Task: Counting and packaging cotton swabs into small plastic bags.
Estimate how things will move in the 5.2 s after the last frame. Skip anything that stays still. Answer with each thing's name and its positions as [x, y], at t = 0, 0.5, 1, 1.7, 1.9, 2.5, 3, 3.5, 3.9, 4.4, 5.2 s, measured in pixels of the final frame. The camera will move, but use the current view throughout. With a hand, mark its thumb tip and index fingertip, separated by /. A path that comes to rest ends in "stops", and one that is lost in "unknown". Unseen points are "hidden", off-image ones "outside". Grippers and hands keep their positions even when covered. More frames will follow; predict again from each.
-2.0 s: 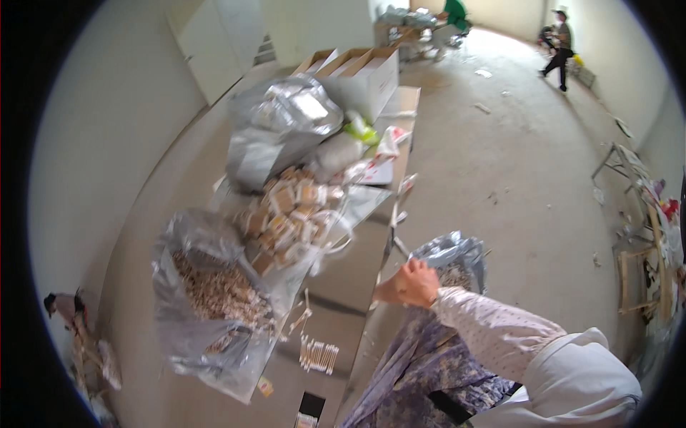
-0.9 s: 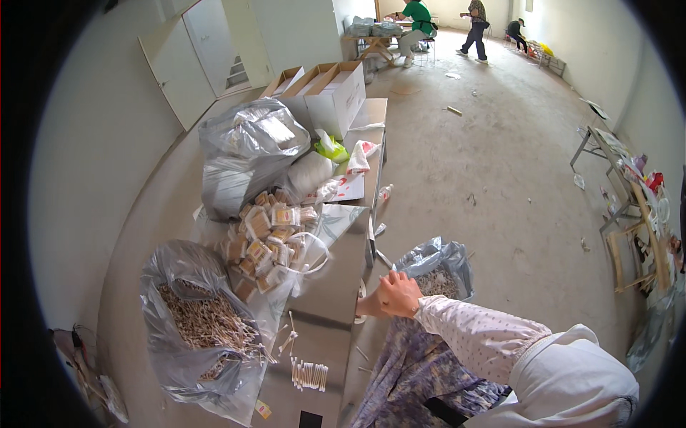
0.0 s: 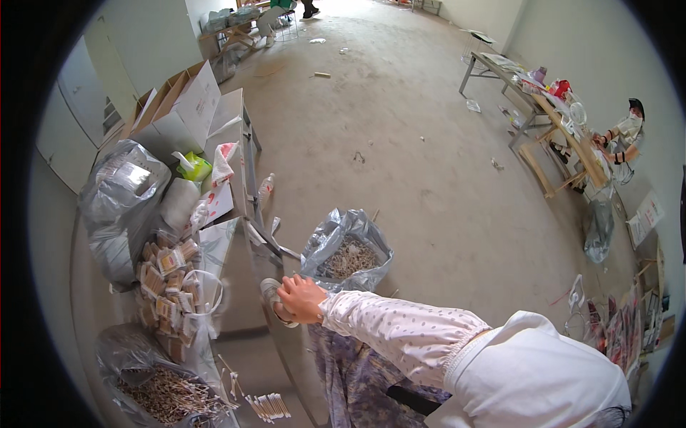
left hand: outside outside outside outside outside outside outside outside outside [334, 423]/[312, 421] [285, 400]/[254, 409]
right hand: [290, 309]/[285, 293] [290, 309]/[284, 292] [293, 313]/[284, 293] [298, 310]/[288, 290] [298, 312]/[285, 290] [300, 310]/[285, 287] [301, 309]/[288, 287] [297, 311]/[284, 289] [293, 331]/[274, 310] [273, 331]/[255, 314] [259, 377]/[249, 372]

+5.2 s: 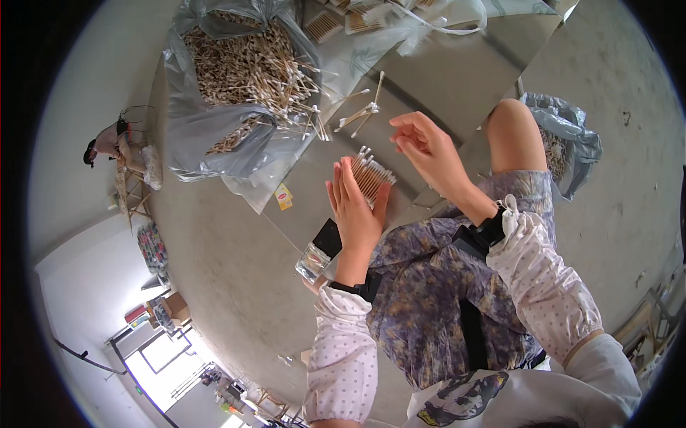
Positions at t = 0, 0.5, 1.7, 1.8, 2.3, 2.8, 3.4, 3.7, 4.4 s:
left hand: [383, 185]/[341, 159] [310, 200]/[306, 184] [402, 179]/[346, 165] [403, 179]/[346, 164] unknown
right hand: [397, 140]/[392, 125] [357, 129]/[348, 123] [375, 162]/[375, 162] [373, 162]/[373, 161] [374, 160]/[373, 156] [395, 141]/[390, 136] [386, 101]/[380, 98] [388, 103]/[381, 97] [389, 109]/[379, 102]

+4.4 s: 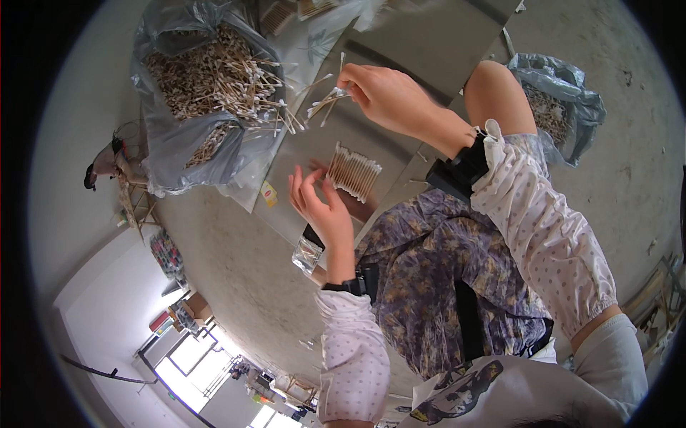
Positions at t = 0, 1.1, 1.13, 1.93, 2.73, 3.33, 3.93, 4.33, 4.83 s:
row of cotton swabs: [353, 173] [353, 173] [353, 173] [353, 173] [351, 165] [366, 161] [355, 168] [348, 173] [349, 175]
single cotton swab: hidden [351, 172] [351, 173] [344, 187] hidden hidden hidden hidden hidden
left hand: [330, 178]/[318, 172] [352, 179]/[346, 181] [351, 179]/[345, 181] [338, 199]/[338, 201] [371, 181]/[350, 176] [401, 157]/[330, 149] unknown
right hand: [357, 92]/[346, 85] [351, 89]/[344, 84] [351, 88]/[345, 83] [354, 92]/[347, 85] [358, 89]/[350, 81] [580, 118]/[580, 103] [355, 134]/[344, 116] [354, 117]/[350, 105] [337, 129]/[323, 123]

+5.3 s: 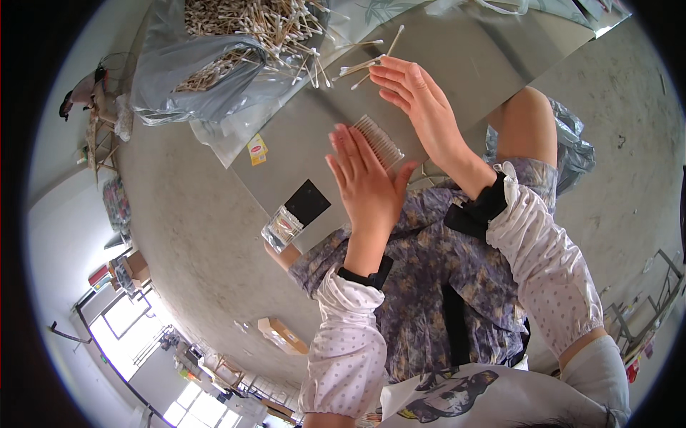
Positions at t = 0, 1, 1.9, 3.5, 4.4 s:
right hand: [415, 65]/[380, 62] [403, 75]/[383, 72] [404, 152]/[402, 150] [418, 128]/[407, 134] [415, 141]/[408, 149]

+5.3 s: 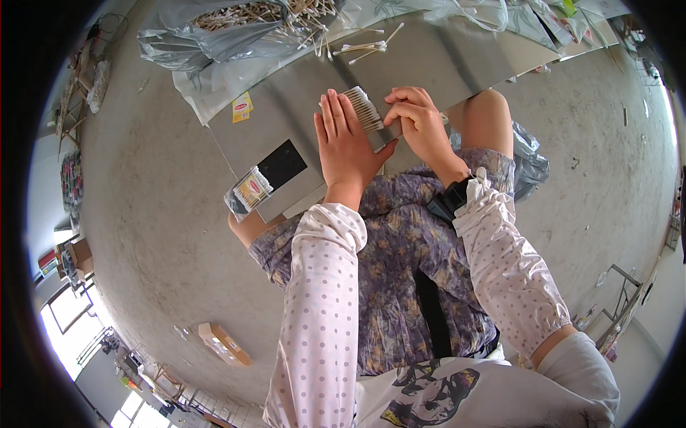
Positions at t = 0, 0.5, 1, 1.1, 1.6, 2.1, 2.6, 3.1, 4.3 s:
right hand: [400, 115]/[389, 119] [400, 113]/[386, 115] [400, 113]/[386, 112] [399, 113]/[385, 111] [398, 113]/[384, 111] [396, 110]/[384, 110] [392, 101]/[381, 102] [391, 99]/[379, 99] [381, 98]/[372, 96]

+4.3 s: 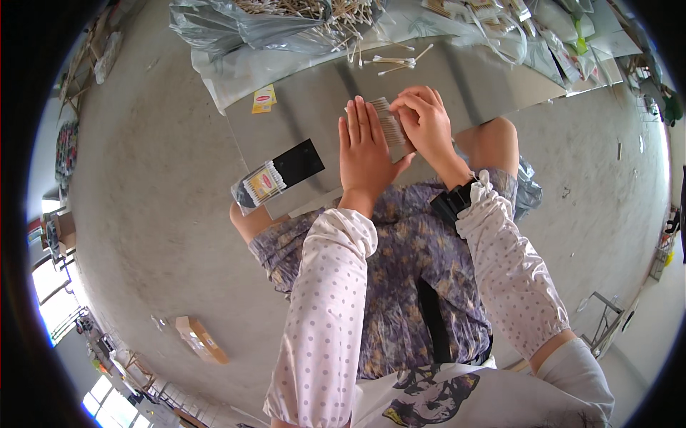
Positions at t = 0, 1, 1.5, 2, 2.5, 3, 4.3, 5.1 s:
row of cotton swabs: [388, 128] [371, 130] [352, 146] [349, 147] [340, 147] [290, 162] [266, 178] [262, 180]
small bunch of cotton swabs: [379, 105] [393, 78] stops
left hand: [409, 153]/[368, 103] [341, 117]/[333, 97] [303, 164]/[298, 138] [316, 162]/[344, 173] [277, 161]/[291, 138] [266, 162]/[271, 139] [248, 159]/[261, 158] [238, 171]/[252, 183]
right hand: [401, 111]/[394, 108] [415, 103]/[404, 95] [371, 108]/[368, 85] [364, 115]/[355, 89] [356, 114]/[347, 88] [310, 128]/[296, 103] [283, 144]/[268, 121] [274, 154]/[273, 141]

